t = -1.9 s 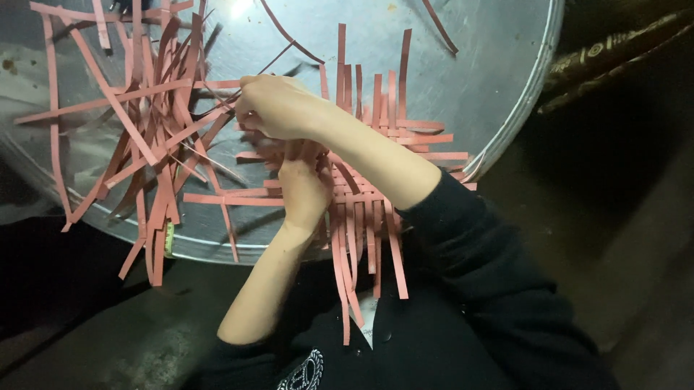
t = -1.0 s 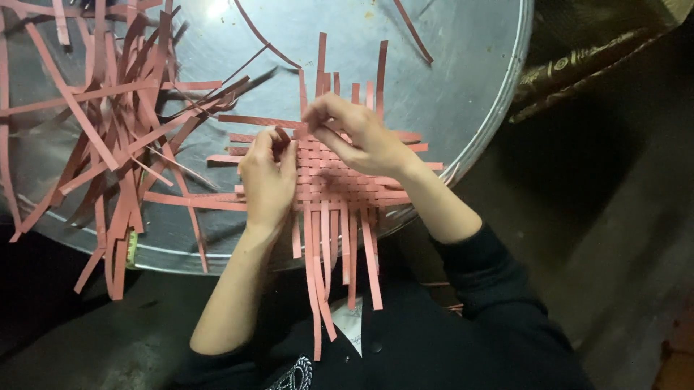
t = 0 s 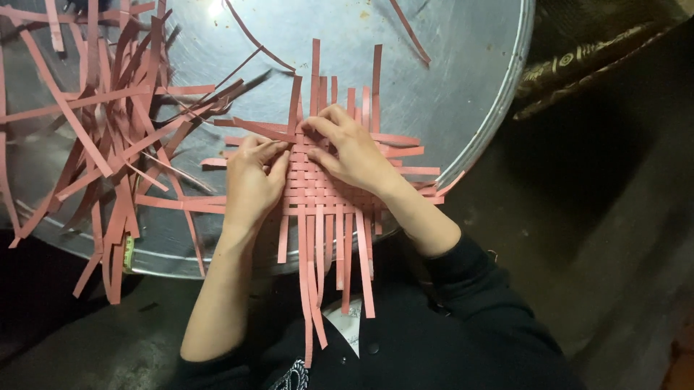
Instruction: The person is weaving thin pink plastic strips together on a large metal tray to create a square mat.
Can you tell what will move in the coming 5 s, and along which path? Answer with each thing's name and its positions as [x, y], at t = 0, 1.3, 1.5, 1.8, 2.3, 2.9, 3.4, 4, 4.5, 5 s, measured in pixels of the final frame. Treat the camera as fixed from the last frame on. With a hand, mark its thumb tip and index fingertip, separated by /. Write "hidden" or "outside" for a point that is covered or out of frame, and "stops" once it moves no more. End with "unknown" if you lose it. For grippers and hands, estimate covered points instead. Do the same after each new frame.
woven pink strip mat: [329, 173] [328, 173] [328, 174] [328, 174] [329, 174] [326, 175] [325, 177] [328, 178] [343, 172] [331, 163]
left hand: [287, 154]/[290, 145] [319, 197]/[283, 183] [319, 196]/[283, 182] [319, 198]/[286, 183] [323, 194]/[288, 184] [287, 143]/[280, 125] [286, 147]/[283, 132] [289, 143]/[286, 134] [334, 166]/[302, 128] [328, 169]/[284, 126]
right hand: [309, 154]/[303, 128] [310, 162]/[287, 161] [307, 162]/[285, 160] [317, 161]/[282, 138] [306, 150]/[284, 125] [312, 146]/[326, 132] [312, 146]/[327, 138] [345, 147]/[356, 154] [485, 378]/[441, 373] [456, 339]/[432, 345]

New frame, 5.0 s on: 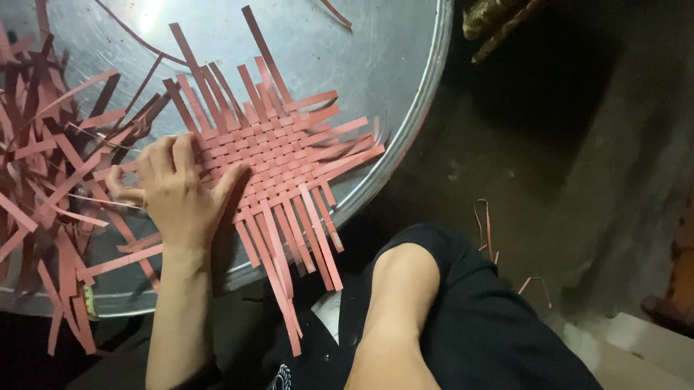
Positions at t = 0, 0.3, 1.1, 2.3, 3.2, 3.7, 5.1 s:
woven pink strip mat: [258, 164] [257, 164] [268, 166] [263, 167] [264, 168] [261, 169] [277, 165]
left hand: [257, 170]/[192, 137] [254, 170]/[191, 139] [272, 137]/[244, 120] [283, 142]/[241, 132] [271, 130]/[248, 119] [276, 144]/[285, 110] [267, 138]/[278, 117]
right hand: [350, 344]/[347, 347] [346, 334]/[349, 342] [299, 129]/[292, 113] [297, 128]/[280, 114] [318, 106]/[307, 91] [312, 140]/[299, 123] [290, 118]/[285, 103]

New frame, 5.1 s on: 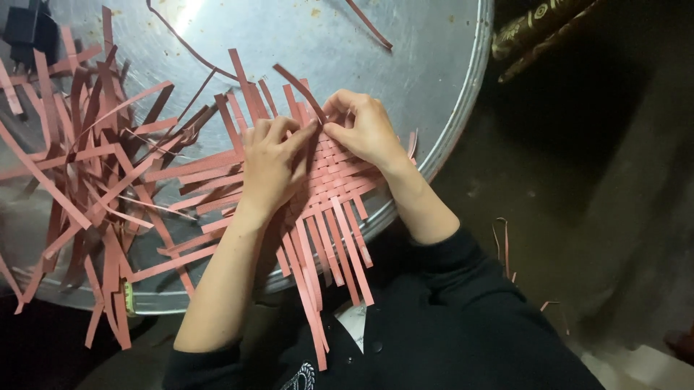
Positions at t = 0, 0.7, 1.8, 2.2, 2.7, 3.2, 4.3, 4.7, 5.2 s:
woven pink strip mat: [311, 174] [312, 174] [308, 176] [307, 174] [308, 173] [307, 176] [243, 169] stops
long pink plastic strip: [38, 177] [38, 177] [38, 177] [38, 177] [38, 177] [38, 177] outside outside [196, 40]
left hand: [304, 149]/[316, 130] [300, 117]/[291, 102] [329, 164]/[344, 154] [330, 164]/[345, 151] [337, 160]/[335, 155] [330, 164]/[335, 148] [24, 169]/[9, 185] outside [182, 108]/[179, 95]
right hand: [326, 130]/[323, 116] [327, 128]/[324, 118] [384, 188]/[371, 178] [389, 183]/[373, 182] [382, 186]/[360, 181] [370, 207]/[349, 191] [237, 59]/[231, 59] [243, 73]/[239, 74] [276, 131]/[277, 128]

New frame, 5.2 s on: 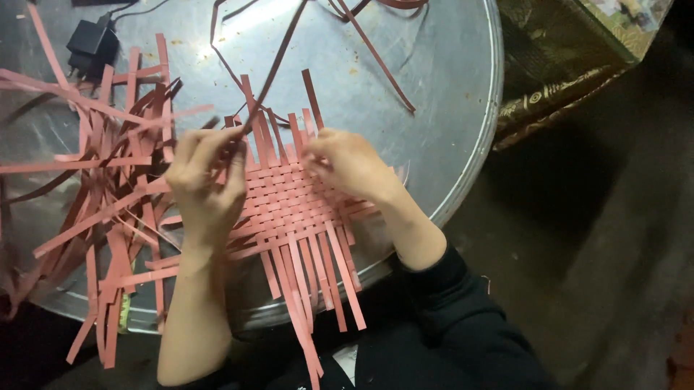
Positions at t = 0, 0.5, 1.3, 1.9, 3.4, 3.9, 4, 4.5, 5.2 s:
woven pink strip mat: [284, 202] [296, 198] [297, 199] [299, 198] [298, 196] [293, 199] stops
long pink plastic strip: [266, 87] [367, 65] [274, 82] [389, 72] [260, 79] [270, 110] [271, 109] [270, 107] [267, 116]
left hand: [241, 140]/[243, 130] [288, 159]/[280, 146] [252, 163]/[256, 148] [264, 165]/[259, 143] [276, 172]/[248, 150] [266, 187]/[231, 165] [268, 194]/[241, 166] [278, 203]/[248, 156] [293, 208]/[254, 198]
right hand: [311, 170]/[313, 168] [371, 90]/[350, 83] [317, 124]/[300, 122] [379, 87]/[378, 75] [327, 121]/[307, 115] [302, 167]/[308, 143] [302, 176]/[309, 144] [302, 179]/[311, 147] [301, 179]/[311, 157]

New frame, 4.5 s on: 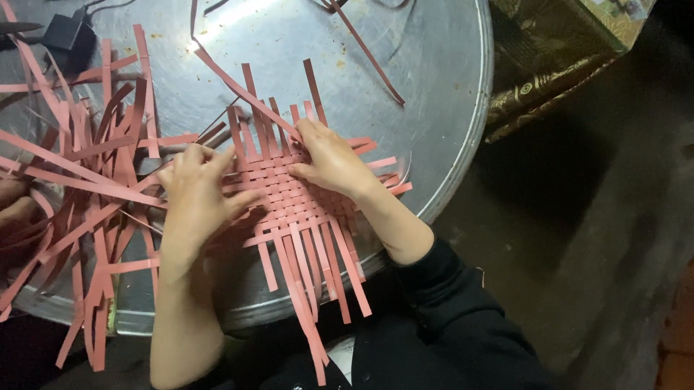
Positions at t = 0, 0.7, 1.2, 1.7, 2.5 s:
long pink plastic strip: [256, 102] [253, 111] [248, 115] [251, 116] [266, 67]
left hand: [267, 200]/[235, 153] [283, 205]/[242, 195] [280, 204]/[240, 179] [277, 201]/[255, 188] [257, 156]/[245, 134]
right hand: [291, 175]/[299, 142] [290, 175]/[299, 153] [287, 173]/[298, 153] [290, 176]/[300, 154] [311, 121]/[298, 113]

